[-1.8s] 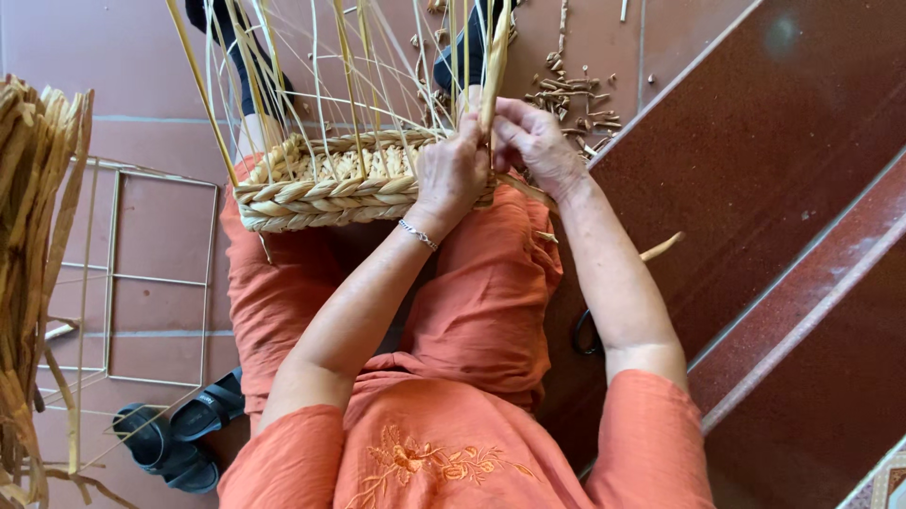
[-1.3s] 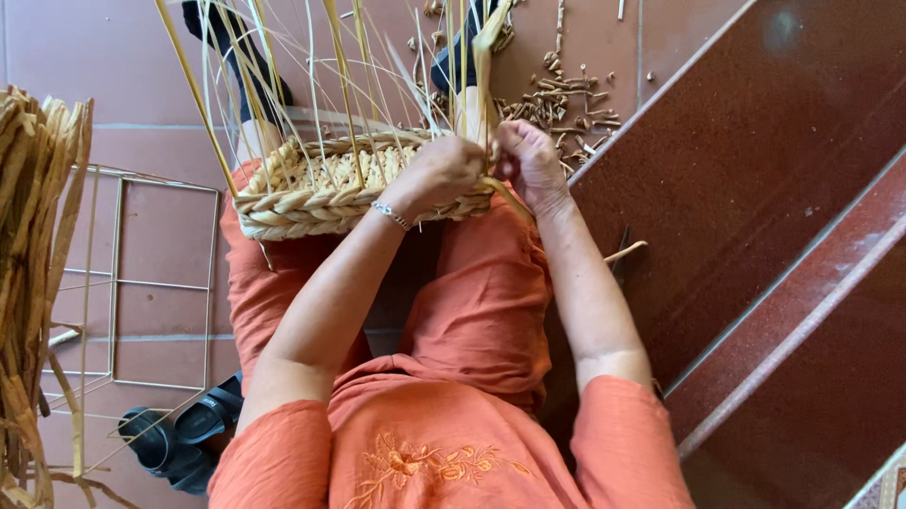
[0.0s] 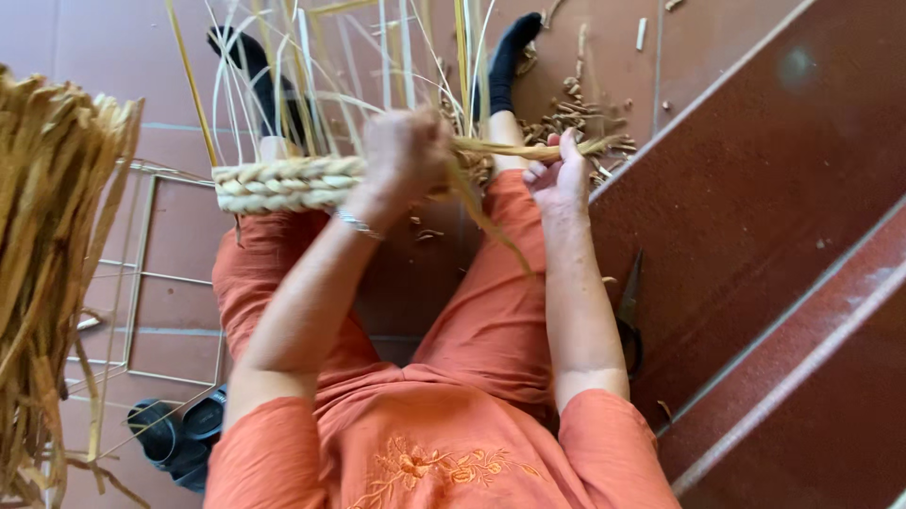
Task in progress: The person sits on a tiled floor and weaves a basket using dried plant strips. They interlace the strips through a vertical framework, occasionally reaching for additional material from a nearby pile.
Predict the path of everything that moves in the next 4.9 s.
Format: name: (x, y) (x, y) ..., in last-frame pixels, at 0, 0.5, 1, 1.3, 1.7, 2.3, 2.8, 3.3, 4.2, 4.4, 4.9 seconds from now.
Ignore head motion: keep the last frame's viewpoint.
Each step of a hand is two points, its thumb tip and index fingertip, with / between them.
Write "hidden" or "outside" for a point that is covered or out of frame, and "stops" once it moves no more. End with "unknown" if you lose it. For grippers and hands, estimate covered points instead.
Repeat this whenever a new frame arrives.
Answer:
woven basket with upright frame: (319, 177) (410, 159) (389, 198) (397, 198) (397, 199) (398, 194) (388, 198) (376, 204) (395, 197) (387, 198) (383, 198)
left hand: (445, 117)/(429, 133) (281, 175)/(278, 176) (301, 219)/(293, 207) (315, 217)/(320, 215) (320, 209)/(323, 221) (337, 201)/(331, 186) (330, 248)/(318, 240) (319, 248)/(313, 237) (363, 212)/(360, 215) (345, 234)/(356, 219) (362, 237)/(352, 226)
right hand: (571, 134)/(551, 141) (559, 137)/(541, 140) (551, 200)/(536, 199) (385, 285)/(396, 278) (340, 228)/(345, 219) (382, 230)/(389, 221) (311, 203)/(327, 207) (354, 231)/(372, 215) (397, 256)/(400, 245) (386, 212)/(397, 212) (411, 219)/(430, 212)

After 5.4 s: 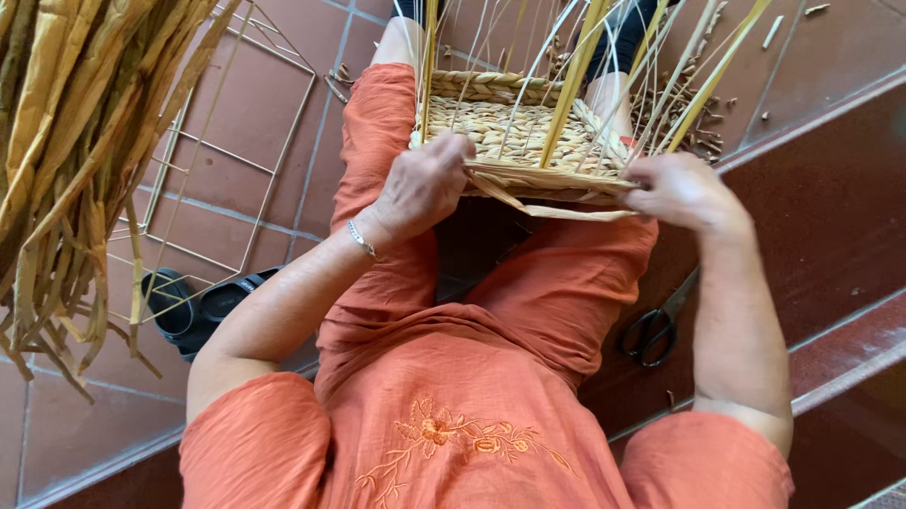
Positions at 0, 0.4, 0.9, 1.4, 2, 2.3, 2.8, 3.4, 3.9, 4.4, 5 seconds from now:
woven basket with upright frame: (524, 137) (524, 140) (538, 145) (506, 155) (527, 144) (539, 144) (523, 123) (529, 116) (531, 119) (528, 116) (520, 113)
left hand: (460, 158)/(465, 149) (462, 173)/(464, 165) (489, 171)/(478, 100) (477, 203)/(478, 184) (486, 188)/(488, 173) (503, 158)/(498, 127) (506, 154)/(526, 134) (513, 145)/(523, 127) (520, 132)/(515, 114) (523, 153)/(542, 125) (529, 134)/(526, 133)
right hand: (620, 203)/(620, 193) (518, 178)/(537, 163) (503, 211)/(510, 181) (514, 174)/(511, 165) (510, 167)/(528, 158) (534, 175)/(541, 169) (570, 173)/(588, 171) (571, 159)/(602, 150) (552, 159)/(593, 152) (585, 174)/(590, 173) (562, 114)/(566, 75)

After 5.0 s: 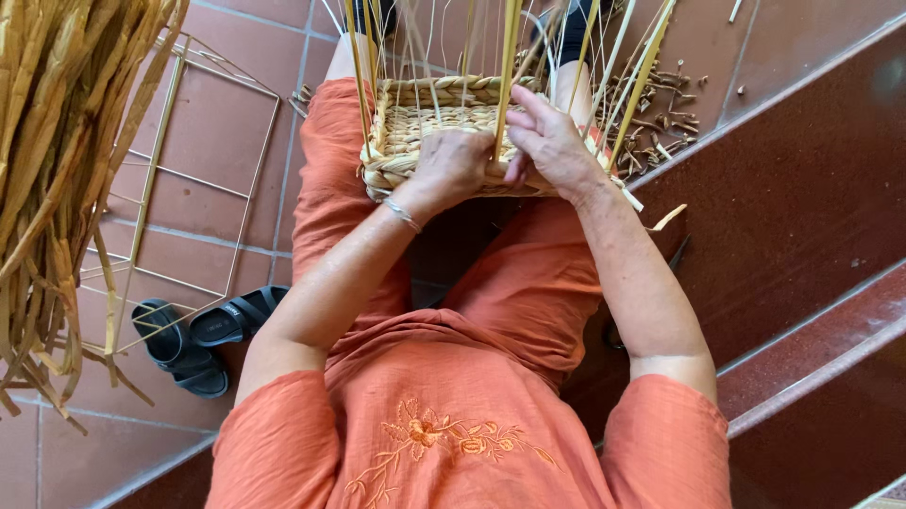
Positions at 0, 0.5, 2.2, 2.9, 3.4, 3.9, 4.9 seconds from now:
dried plant strip: hidden hidden (852, 91) (644, 204) (725, 167) (620, 254) hidden
left hand: (487, 149)/(485, 149) (455, 147)/(460, 136) (467, 184)/(483, 163) (484, 179)/(488, 170) (494, 167)/(516, 136) (520, 157)/(515, 144) (516, 144)/(522, 144)
right hand: (513, 129)/(515, 88) (543, 160)/(555, 179) (845, 91)/(839, 97) (510, 162)/(522, 161) (585, 140)/(596, 143) (597, 163)/(602, 165) (559, 205)/(570, 191)

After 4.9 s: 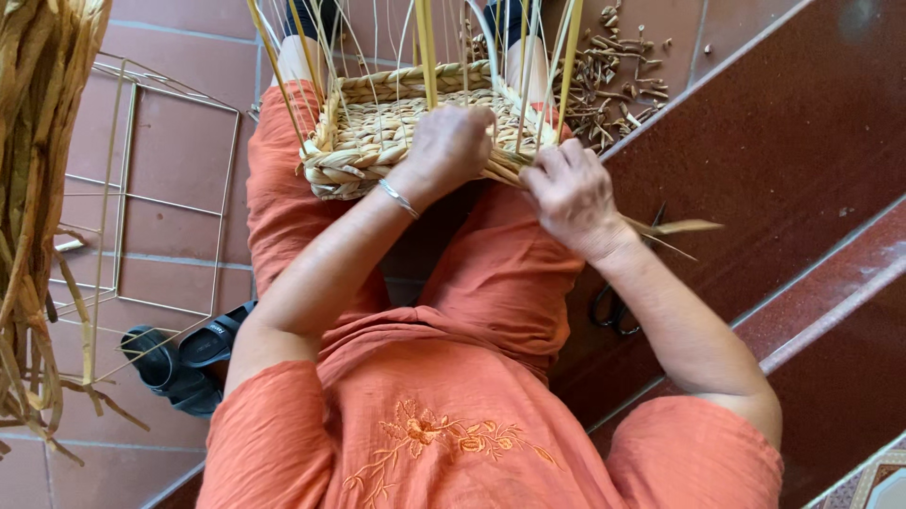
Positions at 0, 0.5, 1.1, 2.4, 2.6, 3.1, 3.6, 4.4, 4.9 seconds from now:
woven basket with upright frame: (425, 130) (426, 129) (423, 129) (426, 130) (424, 131) (424, 125) (401, 124) (411, 124) (416, 130)
left hand: (476, 130)/(483, 129) (492, 184)/(480, 165) (483, 154)/(482, 147) (516, 148)/(516, 132) (511, 164)/(506, 156) (445, 115)/(445, 83) (285, 126)/(271, 117) (409, 168)/(407, 118) (241, 141)/(228, 120)
right hand: (523, 188)/(531, 173) (533, 133)/(540, 133) (512, 151)/(545, 137) (566, 149)/(575, 140) (530, 150)/(556, 142) (537, 132)/(559, 137) (518, 135)/(539, 142) (536, 126)/(562, 131) (541, 137)/(559, 135)

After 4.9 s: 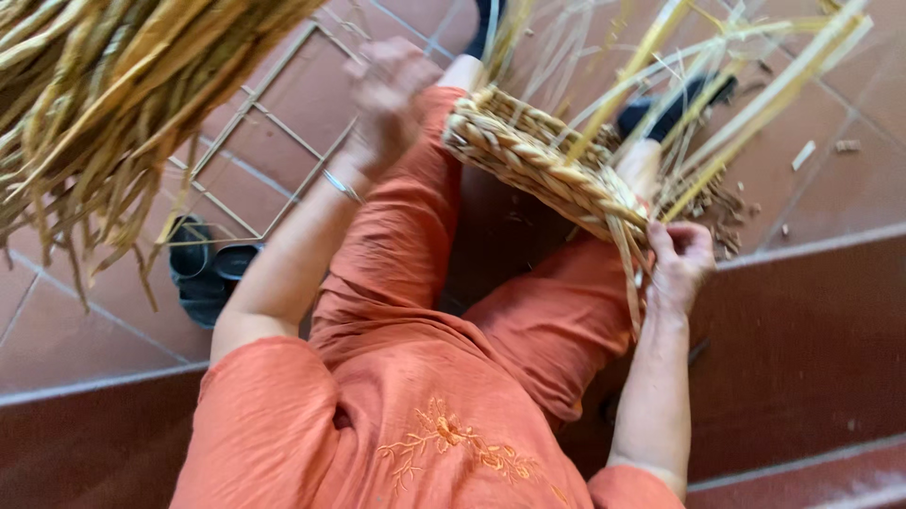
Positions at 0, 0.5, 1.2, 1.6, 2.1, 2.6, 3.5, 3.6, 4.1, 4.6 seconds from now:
woven basket with upright frame: (552, 163) (558, 155) (577, 140) (569, 141) (575, 147) (563, 141) (576, 147) (582, 150) (566, 146) (563, 143)
dried plant strip: hidden hidden (759, 311) (903, 352) (746, 300) (742, 299) (718, 321) (726, 319) (699, 331) (788, 344)
left hand: (426, 98)/(433, 76) outside (594, 214)/(593, 203) (634, 195)/(645, 184) (614, 220)/(622, 216) (634, 181)/(659, 138) (660, 213)/(669, 199) (659, 211)/(669, 202) (647, 199)/(655, 180) (647, 216)/(673, 196)
right hand: (656, 223)/(673, 229) (672, 225)/(686, 227) outside (810, 245)/(810, 255) (637, 209)/(652, 220) (644, 238)/(671, 243) (691, 228)/(684, 228) (687, 225)/(687, 218) (664, 228)/(668, 239) (706, 270)/(713, 263)

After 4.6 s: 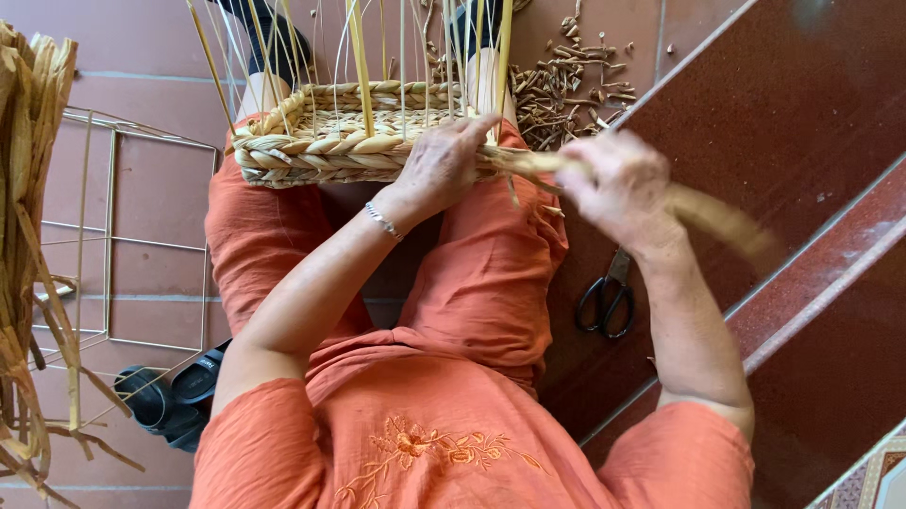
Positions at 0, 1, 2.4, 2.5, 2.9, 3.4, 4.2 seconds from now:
woven basket with upright frame: (361, 137) (364, 139) (390, 138) (396, 140) (405, 143) (406, 145) (394, 148)
left hand: (485, 151)/(494, 119) (500, 135)/(493, 123) (272, 167)/(259, 148) (271, 162)/(256, 140) (312, 191)/(299, 158) (298, 188)/(303, 165) (324, 169)/(309, 152)
right hand: (558, 170)/(563, 159) (551, 110)/(541, 119) (509, 144)/(514, 144) (529, 136)/(529, 129) (473, 191)/(485, 197) (326, 145)/(319, 131) (322, 196)/(301, 192)

